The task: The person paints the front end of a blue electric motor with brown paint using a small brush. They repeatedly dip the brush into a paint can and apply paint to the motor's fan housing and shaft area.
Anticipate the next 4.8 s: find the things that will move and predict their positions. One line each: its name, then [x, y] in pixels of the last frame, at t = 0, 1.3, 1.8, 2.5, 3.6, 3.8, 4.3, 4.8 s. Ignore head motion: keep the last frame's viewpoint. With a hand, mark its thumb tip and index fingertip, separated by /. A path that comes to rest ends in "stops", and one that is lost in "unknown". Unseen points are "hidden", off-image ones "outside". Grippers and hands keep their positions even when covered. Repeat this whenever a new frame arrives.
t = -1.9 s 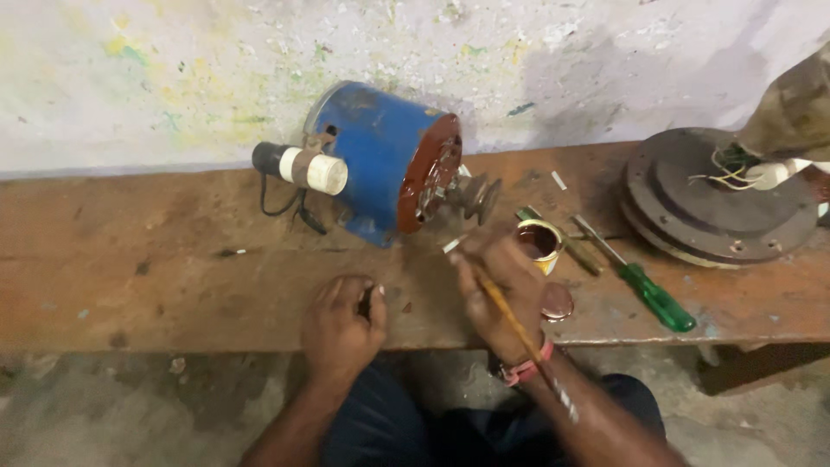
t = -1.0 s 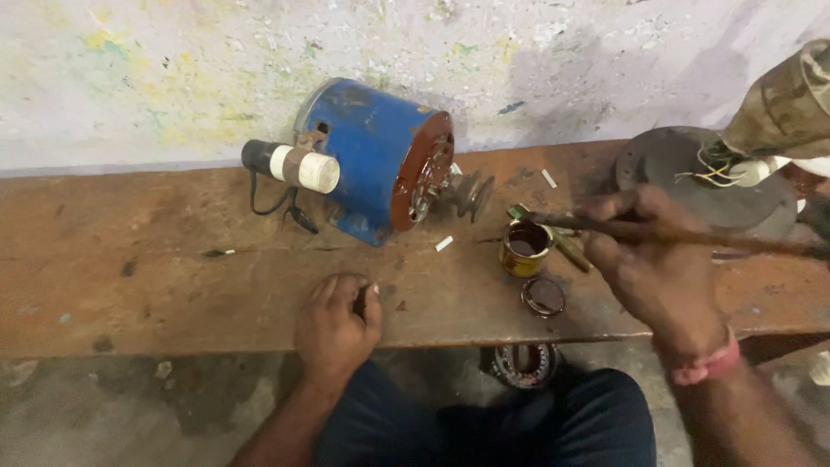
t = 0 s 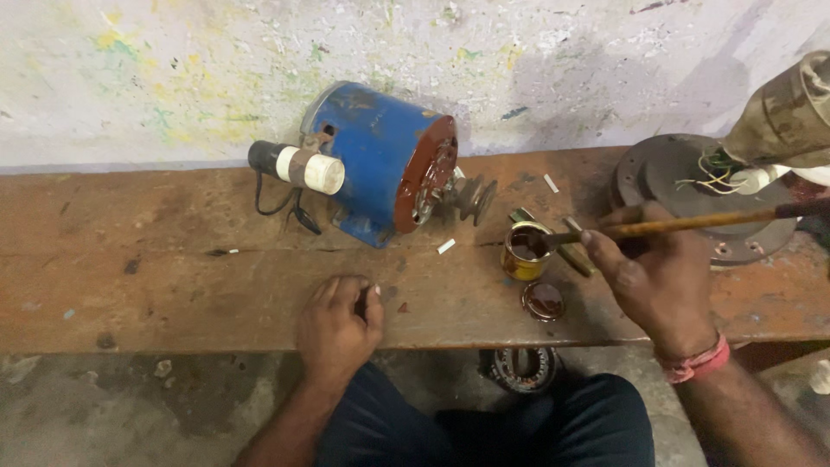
paintbrush with orange handle: [681, 224] [691, 272] [695, 293] [477, 310] [476, 330] [474, 338] [477, 321] [573, 133]
left hand: [371, 291]/[361, 285] [374, 289]/[362, 284] [371, 290]/[360, 285] [336, 283]/[327, 279] stops
right hand: [586, 236]/[602, 228] [618, 261]/[633, 252] [622, 259]/[631, 257] [451, 266]/[455, 239] [454, 300]/[445, 270] [442, 302]/[433, 275] [458, 293]/[453, 268] [505, 161]/[497, 143]

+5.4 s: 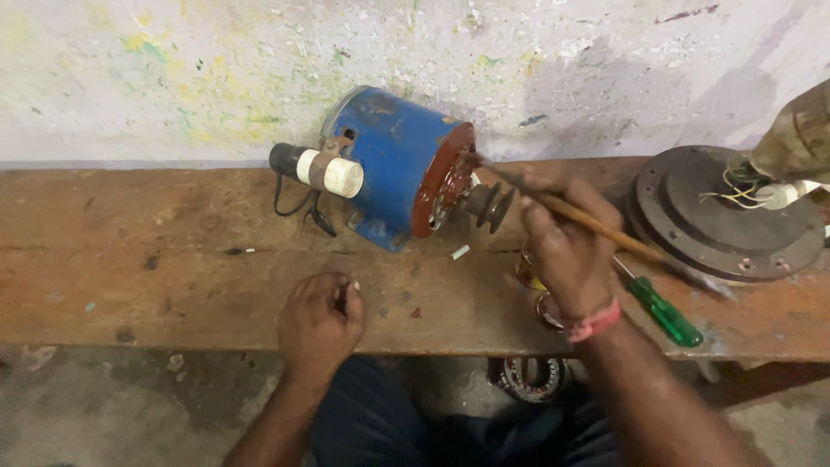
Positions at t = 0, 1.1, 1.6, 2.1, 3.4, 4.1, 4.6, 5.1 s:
paintbrush with orange handle: [597, 226] [582, 179] [592, 217] [561, 238] [576, 266] [575, 241] [547, 303] [531, 317]
right hand: [530, 203]/[529, 186] [511, 168]/[508, 154] [513, 183]/[512, 171] [502, 198]/[495, 189] [506, 237]/[494, 230] [514, 219]/[499, 206] [497, 258]/[490, 261] [491, 282]/[484, 272]

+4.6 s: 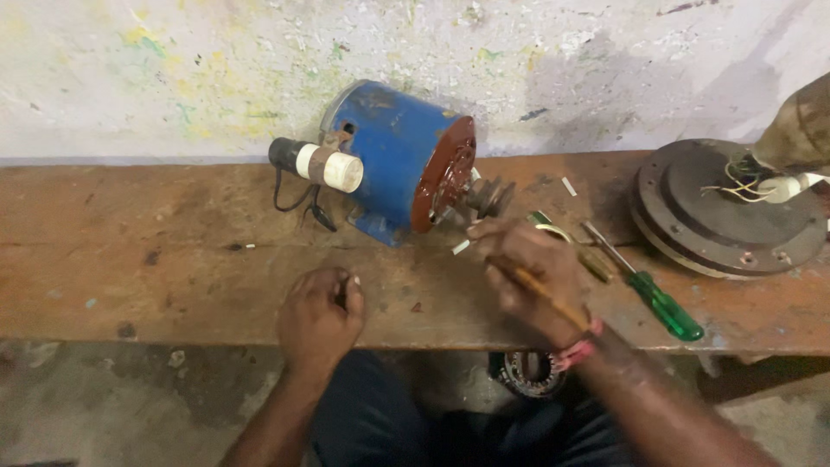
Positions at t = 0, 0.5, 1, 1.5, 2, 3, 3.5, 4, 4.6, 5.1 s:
paintbrush with orange handle: [545, 296] [529, 309] [532, 312] [518, 327] [479, 335] [584, 269] [580, 222] [610, 156] [614, 138] [633, 96]
right hand: [495, 251]/[488, 254] [489, 275]/[481, 266] [486, 273]/[494, 277] [478, 291]/[466, 274] [462, 298]/[451, 271] [508, 231]/[498, 228] [515, 196]/[511, 187] [520, 162]/[516, 148] [525, 146]/[520, 137] [521, 131]/[529, 125]

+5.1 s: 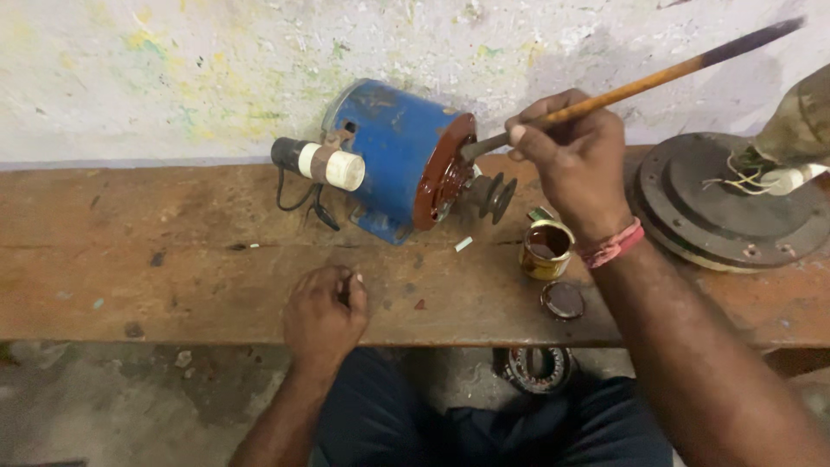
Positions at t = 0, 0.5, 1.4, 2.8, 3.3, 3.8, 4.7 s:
paintbrush with orange handle: [629, 90] [598, 210] [539, 302] [497, 314] [527, 295] [516, 299] [503, 299]
right hand: [518, 126]/[527, 120] [487, 194]/[501, 187] [481, 260]/[477, 245] [461, 268]/[462, 243] [474, 258]/[475, 239] [465, 263]/[470, 240] [460, 261]/[473, 239]

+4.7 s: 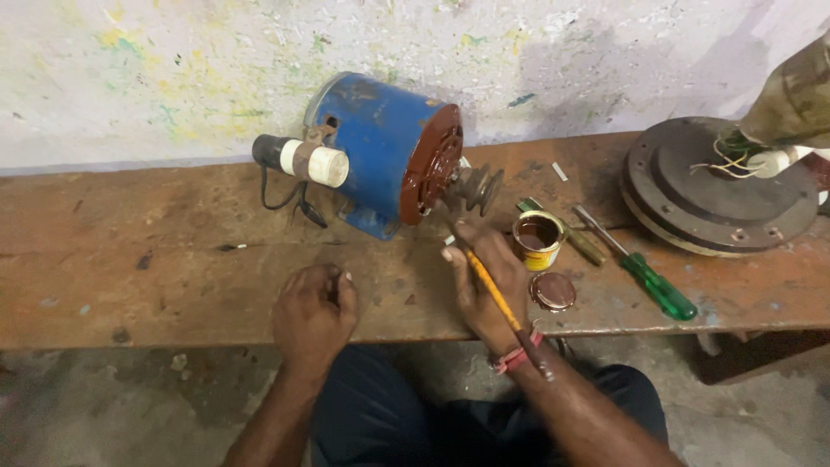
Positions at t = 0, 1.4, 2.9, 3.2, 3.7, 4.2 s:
paintbrush with orange handle: [494, 291] [686, 215] [698, 251] [709, 281] [714, 294] [660, 316]
left hand: [347, 277]/[336, 273] [345, 279]/[337, 273] [332, 258]/[302, 238] [328, 199]/[308, 139] [326, 184]/[311, 121] [326, 186]/[303, 119]
right hand: [450, 254]/[462, 231] [592, 225]/[602, 210] [640, 256]/[647, 232] [635, 263]/[648, 258] [639, 271]/[641, 259] [581, 280]/[576, 257]

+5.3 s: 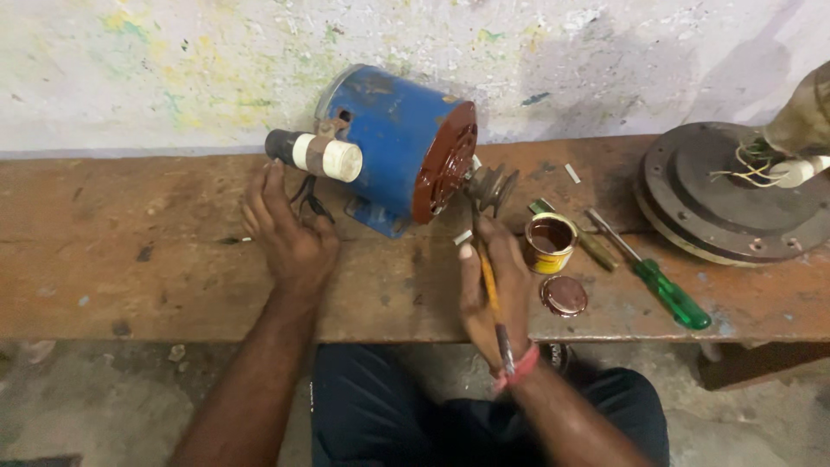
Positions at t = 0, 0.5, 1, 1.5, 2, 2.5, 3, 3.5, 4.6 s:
paintbrush with orange handle: [490, 285] [493, 298] [512, 289] [514, 291] [522, 306] [524, 297] [531, 296] [543, 304] [536, 346]
right hand: [468, 250]/[474, 224] [466, 259]/[465, 232] [476, 262]/[472, 246] [478, 263]/[475, 244] [479, 273]/[470, 249] [478, 268]/[472, 251] [479, 265]/[474, 249] [499, 273]/[491, 255] [459, 285]/[461, 270]

